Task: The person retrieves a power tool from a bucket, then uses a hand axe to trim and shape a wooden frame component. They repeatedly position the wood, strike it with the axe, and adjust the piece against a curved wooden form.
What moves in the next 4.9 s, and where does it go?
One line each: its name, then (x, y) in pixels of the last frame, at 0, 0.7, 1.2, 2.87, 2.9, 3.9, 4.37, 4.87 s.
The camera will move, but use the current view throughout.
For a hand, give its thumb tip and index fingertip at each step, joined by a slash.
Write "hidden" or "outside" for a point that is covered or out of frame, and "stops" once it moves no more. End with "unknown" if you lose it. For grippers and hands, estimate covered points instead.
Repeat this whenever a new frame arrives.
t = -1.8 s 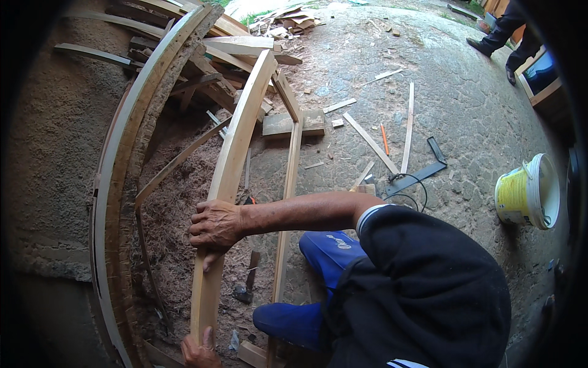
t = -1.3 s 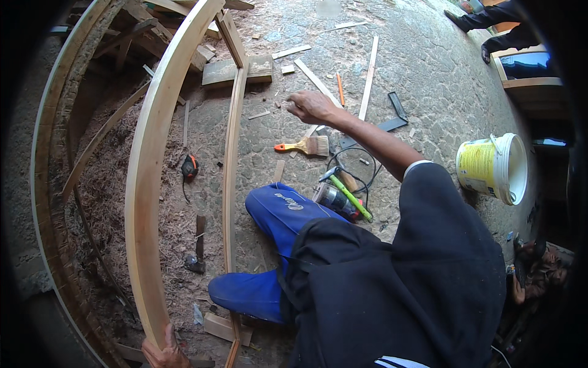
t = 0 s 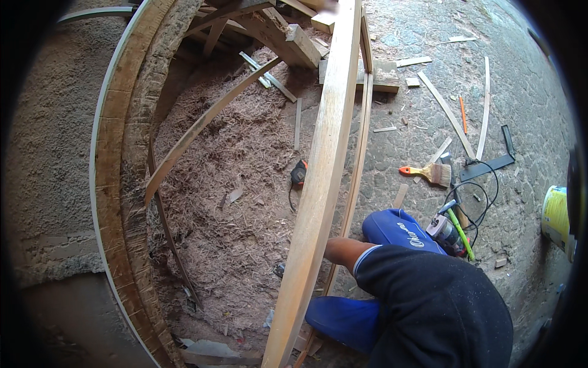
curved wooden frame: (314, 216) (290, 190) (295, 197) (250, 187) (250, 185) (238, 181) (244, 189) (275, 192)
hand axe: (280, 270) (333, 247) (461, 30) (469, 40) (470, 42) (470, 57) (472, 49) outside
left hand: outside/(280, 367) (280, 350)/(257, 363) (289, 349)/(262, 358) (238, 357)/(225, 351) (237, 356)/(224, 350) (224, 348)/(205, 345) (239, 357)/(212, 357) (269, 350)/(243, 359)
right hand: (305, 247)/(302, 245) (348, 251)/(347, 243) (437, 68)/(428, 21) (417, 58)/(416, 25) (418, 60)/(417, 27) (424, 77)/(429, 47) (429, 73)/(432, 38) outside

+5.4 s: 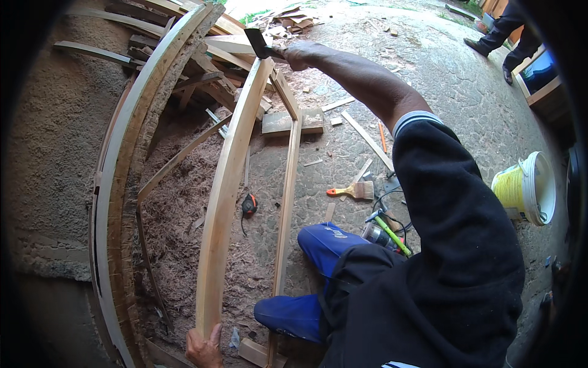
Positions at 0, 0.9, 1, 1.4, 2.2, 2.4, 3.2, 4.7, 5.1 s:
curved wooden frame: (221, 204) (223, 208) (224, 209) (227, 209) (233, 217) (239, 222) (226, 305) (209, 352) (211, 356)
hand axe: (272, 52) (271, 48) (268, 45) (270, 53) (264, 47) (273, 62) (225, 200) (166, 272) (168, 280)
left hand: (221, 326)/(199, 331) (220, 331)/(200, 336) (222, 331)/(203, 336) (227, 328)/(209, 335) (234, 328)/(216, 338) (241, 324)/(222, 335) (242, 305)/(219, 309) outside outside
right hand: (299, 58)/(272, 46) (299, 58)/(273, 43) (294, 54)/(269, 38) (300, 60)/(270, 51) (298, 63)/(268, 47) (304, 67)/(278, 57) (249, 209)/(232, 200) (192, 277)/(177, 267) (196, 283)/(180, 274)

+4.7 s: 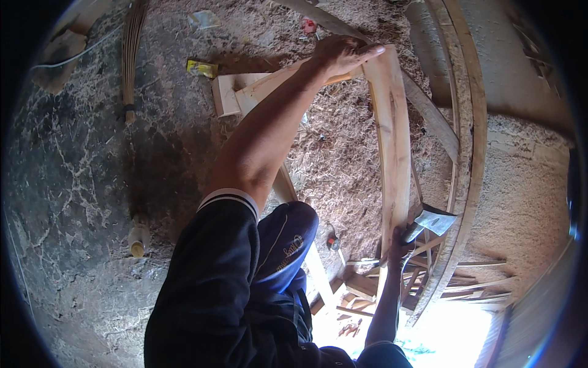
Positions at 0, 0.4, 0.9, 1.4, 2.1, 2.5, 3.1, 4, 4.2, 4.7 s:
curved wooden frame: (395, 179) (395, 174) (396, 200) (386, 203) (388, 210) (383, 211) (381, 214) (382, 218) (384, 219) (377, 220)
hand axe: (418, 228) (419, 230) (402, 229) (413, 230) (403, 92) (434, 103) (322, 25) (404, 93) (442, 94) (437, 84)
left hand: (387, 53)/(372, 54) (381, 46)/(370, 41) (386, 43)/(372, 30) (401, 177)/(388, 165) (400, 182)/(387, 179) (398, 185)/(383, 178) (393, 204)/(384, 189) (391, 197)/(377, 190) (392, 197)/(378, 191) (385, 196)/(371, 189)
right hand: (396, 228)/(405, 224) (393, 229)/(405, 225) (386, 227)/(393, 230) (392, 238)/(404, 230) (398, 110)/(403, 100) (421, 122)/(424, 117) (341, 33)/(334, 28) (389, 105)/(398, 95) (421, 99)/(431, 94) (429, 94)/(424, 83)

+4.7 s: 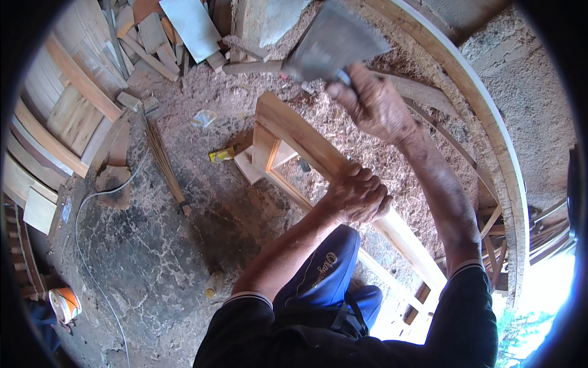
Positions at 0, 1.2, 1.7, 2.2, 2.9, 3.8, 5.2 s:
curved wooden frame: (388, 223) (389, 220) (411, 249) (440, 278) (438, 284) (439, 285) (439, 272)
hand axe: (343, 74) (331, 113) (455, 305) (435, 349) (469, 328) (446, 337) (378, 336)
left hand: (388, 196)/(370, 196) (381, 188)/(370, 186) (378, 208)/(368, 181) (431, 279)/(438, 267) (425, 281)/(433, 270) (423, 280)/(432, 268) (429, 274)/(436, 262)
right hand: (334, 94)/(338, 81) (325, 128)/(332, 115) (440, 300)/(439, 298) (440, 341)/(436, 345) (462, 333)/(465, 330) (441, 336)/(439, 338) (381, 330)/(383, 329)

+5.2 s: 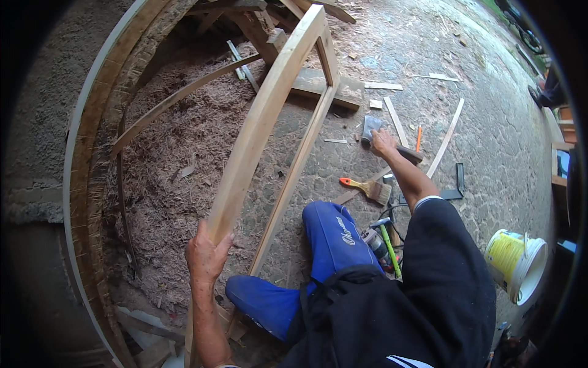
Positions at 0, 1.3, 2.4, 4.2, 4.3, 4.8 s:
curved wooden frame: (230, 193) (217, 283) (262, 258) (53, 191) (56, 188) (94, 241)
left hand: (232, 235)/(214, 227) (233, 291)/(217, 297) (262, 258)/(268, 247) (183, 351)/(174, 333) (182, 352)/(174, 335) outside/(160, 348)
right hand: (374, 142)/(374, 136) (231, 257)/(205, 247) (273, 257)/(243, 234) (57, 233)/(53, 210) (61, 232)/(54, 213) (134, 326)/(112, 310)

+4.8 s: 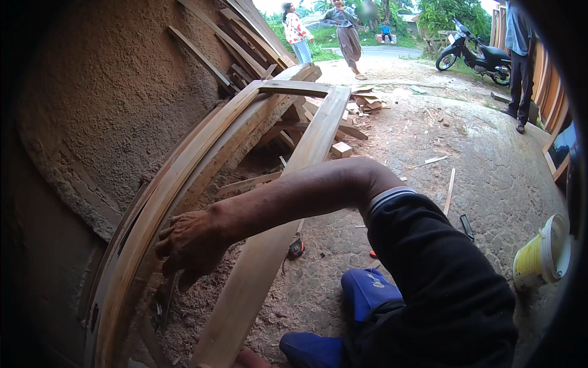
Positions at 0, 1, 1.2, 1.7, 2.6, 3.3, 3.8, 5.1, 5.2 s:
curved wooden frame: (198, 216) (176, 195) (180, 186) (198, 160) (156, 251) (181, 228) (200, 215) (232, 150) (229, 159)
left hand: (198, 363)/(192, 346) (136, 273)/(140, 264) (130, 265)/(134, 254) (123, 264)/(130, 250) (140, 293)/(142, 281) (186, 300)/(200, 298) (181, 309)/(210, 313) (251, 204)/(237, 194) (261, 198)/(245, 186)
right hand: (195, 289)/(173, 276) (214, 193)/(193, 183) (297, 266)/(282, 251) (393, 293)/(391, 289) (372, 326)/(357, 316) (414, 346)/(403, 335) (440, 300)/(438, 295) (386, 238)/(393, 239) (386, 231)/(394, 233)

